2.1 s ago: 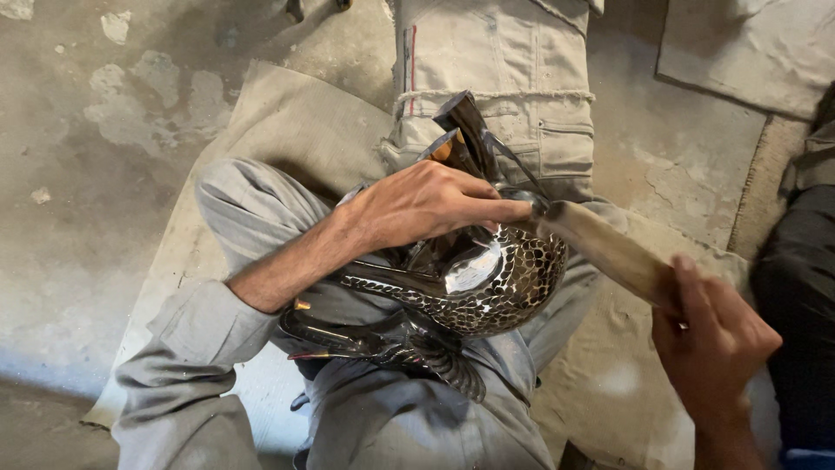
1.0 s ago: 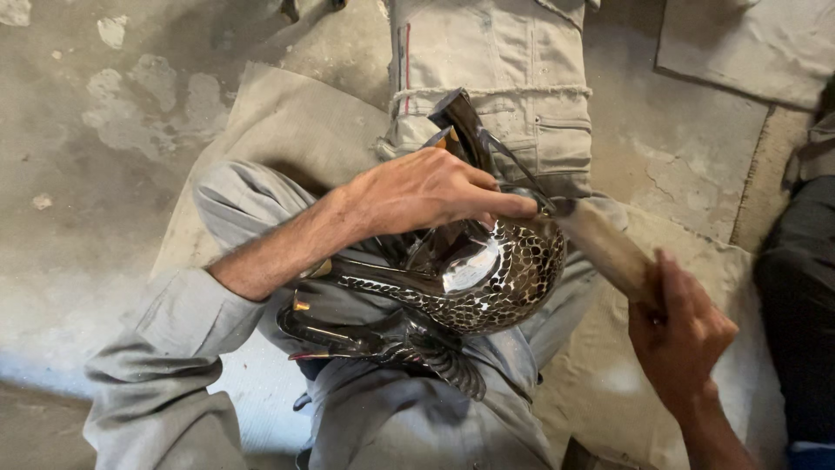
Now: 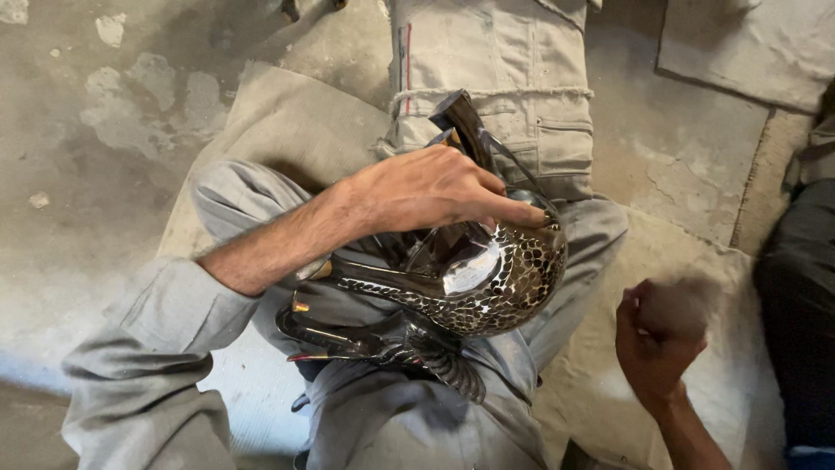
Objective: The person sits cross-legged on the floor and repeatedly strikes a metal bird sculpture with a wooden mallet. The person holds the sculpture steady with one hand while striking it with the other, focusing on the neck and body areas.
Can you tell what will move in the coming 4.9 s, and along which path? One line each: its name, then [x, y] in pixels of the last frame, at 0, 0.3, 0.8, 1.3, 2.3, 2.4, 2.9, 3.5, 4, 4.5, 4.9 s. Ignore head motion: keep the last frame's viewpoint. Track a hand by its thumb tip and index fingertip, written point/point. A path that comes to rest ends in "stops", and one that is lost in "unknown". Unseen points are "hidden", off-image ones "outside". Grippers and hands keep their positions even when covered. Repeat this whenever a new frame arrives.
wooden mallet: [673, 311] [649, 309] [608, 277] [608, 282] [629, 287] [665, 284] [626, 242] [630, 214] [639, 217] [661, 222] [652, 221]
small metal chisel: [539, 228] [539, 230] [537, 234] [536, 237] [519, 191] [498, 154] [515, 186] [516, 193] stops
left hand: [486, 202]/[551, 212] [492, 210]/[550, 214] [486, 204]/[551, 217] [484, 200]/[549, 221] [482, 169]/[540, 171] [472, 173]/[507, 134] [484, 205]/[518, 165] [486, 208]/[523, 172] stops
right hand: [631, 299]/[631, 293] [619, 301]/[628, 299] [618, 297]/[637, 280] [612, 300]/[636, 284] [601, 304]/[633, 290] [596, 312]/[632, 285] [584, 292]/[589, 281] [617, 268]/[666, 228] [644, 256]/[676, 209] [650, 252]/[688, 204] [664, 246]/[689, 217]

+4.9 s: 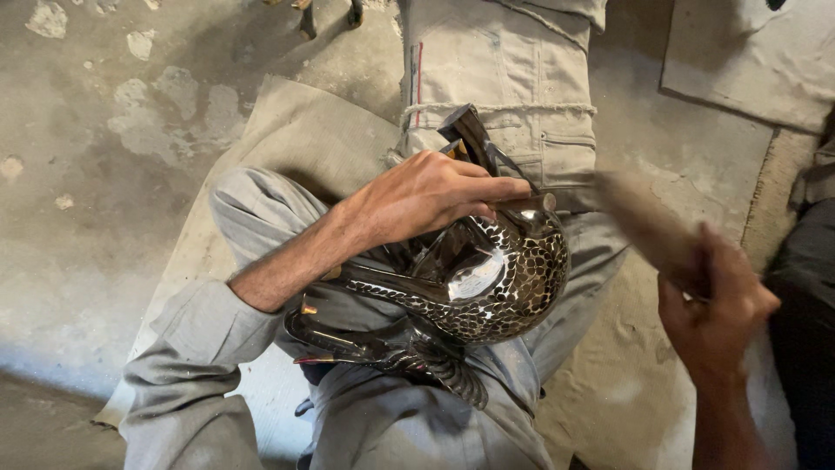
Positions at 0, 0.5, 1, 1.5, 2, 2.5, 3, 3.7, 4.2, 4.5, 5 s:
wooden mallet: [656, 235] [671, 241] [629, 234] [613, 240] [749, 278] [642, 238] [708, 260] [631, 227] [619, 231] [687, 253] [634, 235]
small metal chisel: [522, 204] [523, 208] [524, 207] [518, 207] [520, 207] [519, 208] [521, 212] [520, 206] [518, 204] [493, 166] [501, 194]
left hand: [488, 218]/[529, 183] [480, 209]/[532, 189] [480, 211]/[530, 188] [480, 215]/[527, 186] [482, 218]/[526, 188] [479, 217]/[522, 187] [476, 211]/[529, 190] [480, 215]/[525, 187] [479, 209]/[522, 184] [462, 193]/[487, 147] [469, 209]/[501, 176]
right hand: [669, 260]/[693, 232] [650, 272]/[706, 238] [658, 272]/[684, 243] [656, 282]/[664, 247] [659, 263]/[692, 244] [686, 259]/[693, 234] [662, 264]/[710, 238] [675, 264]/[687, 237] [667, 281]/[676, 249] [621, 298]/[650, 270] [593, 291]/[608, 277]

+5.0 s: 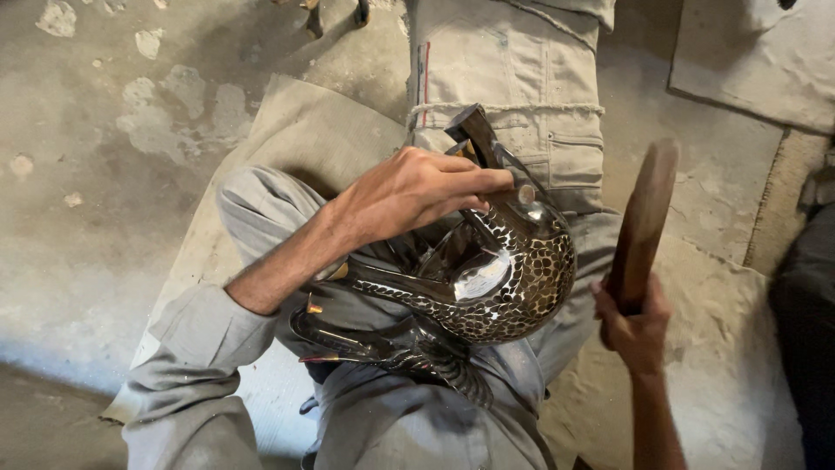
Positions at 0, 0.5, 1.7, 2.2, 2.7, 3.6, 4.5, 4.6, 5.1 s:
wooden mallet: [641, 236] [662, 233] [749, 248] [715, 260] [632, 215] [655, 223] [606, 215] [648, 223] [642, 216]
small metal chisel: [508, 195] [507, 196] [513, 196] [514, 199] [496, 181] [501, 183] stops
left hand: [474, 209]/[508, 177] [474, 209]/[508, 178] [466, 203]/[515, 177] [459, 202]/[511, 182] [473, 200]/[498, 164] [467, 196]/[504, 161] [462, 195]/[502, 159] [461, 195]/[505, 160] [469, 193]/[511, 161]
right hand: [598, 292]/[614, 278] [657, 258]/[693, 225] [650, 258]/[680, 228] [645, 272]/[677, 248] [624, 276]/[665, 229] [658, 259]/[690, 214] [657, 240]/[668, 209] [661, 248]/[696, 210] [663, 242]/[694, 208]

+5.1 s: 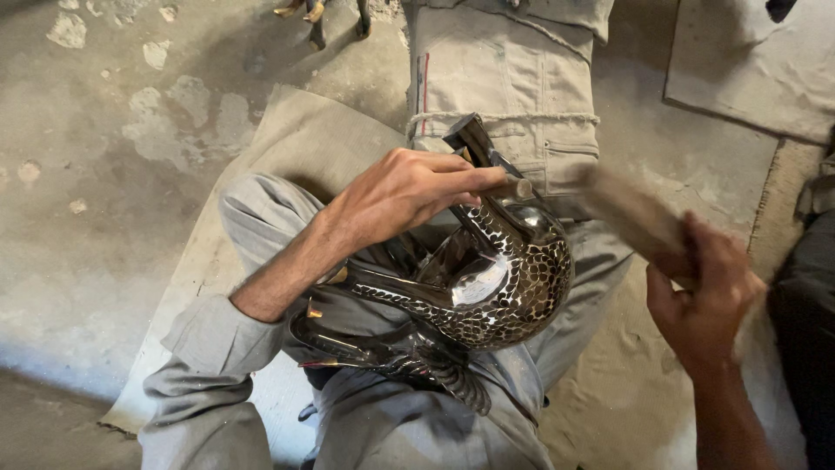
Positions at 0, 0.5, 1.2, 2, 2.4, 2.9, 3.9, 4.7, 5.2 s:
wooden mallet: [639, 223] [643, 222] [604, 222] [689, 223] [618, 208] [605, 213] [598, 219] stops
left hand: [467, 201]/[508, 169] [450, 196]/[507, 171] [458, 203]/[503, 172] [460, 196]/[505, 165] [449, 198]/[502, 170] [456, 201]/[504, 168] [454, 195]/[509, 164] [454, 196]/[515, 168] [468, 199]/[517, 168]
right hand: [660, 249]/[690, 216] [660, 242]/[685, 211] [660, 245]/[667, 216] [650, 249]/[680, 211] [662, 247]/[681, 204] [653, 246]/[671, 213] [646, 252]/[669, 212] [653, 248]/[667, 219] [638, 247]/[654, 223]

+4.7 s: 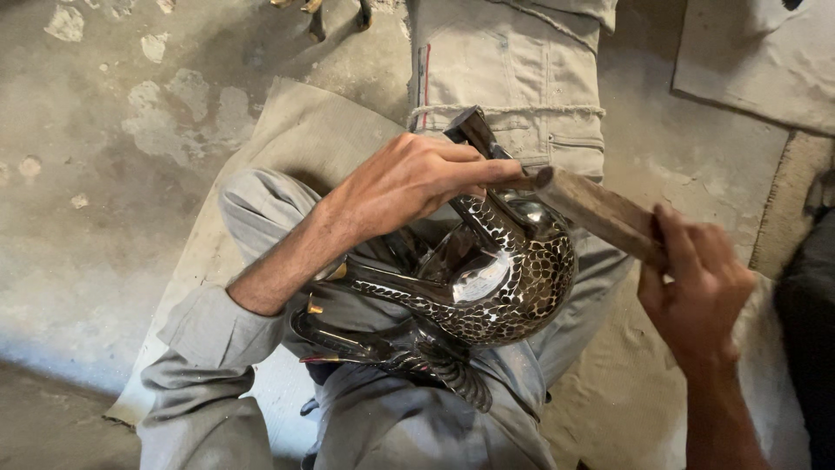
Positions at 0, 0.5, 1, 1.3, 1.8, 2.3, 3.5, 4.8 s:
wooden mallet: [607, 217] [604, 217] [616, 222] [637, 201] [712, 221] [702, 230] [679, 270] [719, 198]
small metal chisel: [509, 184] [508, 183] [515, 189] [523, 181] [522, 182] [521, 188] [514, 194] [521, 163]
left hand: [456, 190]/[518, 162] [470, 193]/[520, 162] [461, 193]/[521, 167] [484, 189]/[528, 161] [476, 187]/[530, 161] [473, 188]/[531, 164] [451, 186]/[512, 172] [495, 190]/[521, 141]
right hand: [658, 243]/[672, 213] [643, 242]/[659, 218] [643, 250]/[656, 219] [628, 257]/[670, 208] [653, 246]/[691, 216] [646, 251]/[690, 213] [634, 260]/[671, 229] [618, 262]/[643, 259]

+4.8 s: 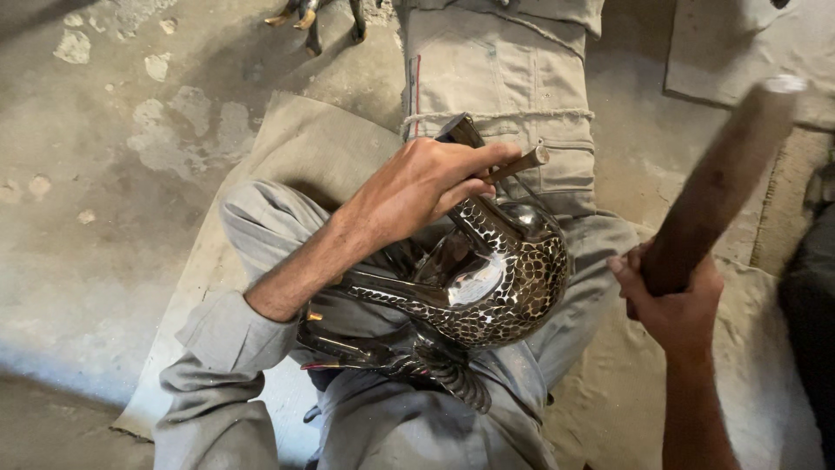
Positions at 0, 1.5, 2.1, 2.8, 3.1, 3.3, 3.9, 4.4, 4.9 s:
wooden mallet: [714, 196] [656, 180] [636, 178] [665, 186] [673, 191] [646, 195] [630, 215] [658, 223] [605, 230]
small metal chisel: [514, 167] [519, 165] [517, 164] [517, 167] [518, 168] [519, 170] [524, 174] [527, 180] [527, 185]
left hand: [490, 193]/[514, 145] [487, 194]/[519, 147] [488, 193]/[516, 143] [486, 191]/[516, 147] [486, 192]/[515, 147] [484, 192]/[520, 152] [489, 192]/[527, 156] [486, 188]/[528, 160] [495, 186]/[534, 168]
right hand: [617, 262]/[641, 258] [645, 227]/[671, 208] [635, 232]/[676, 197] [670, 234]/[717, 184] [663, 243]/[698, 192] [656, 245]/[682, 192] [637, 249]/[676, 209] [621, 260]/[666, 224] [614, 269]/[658, 231]

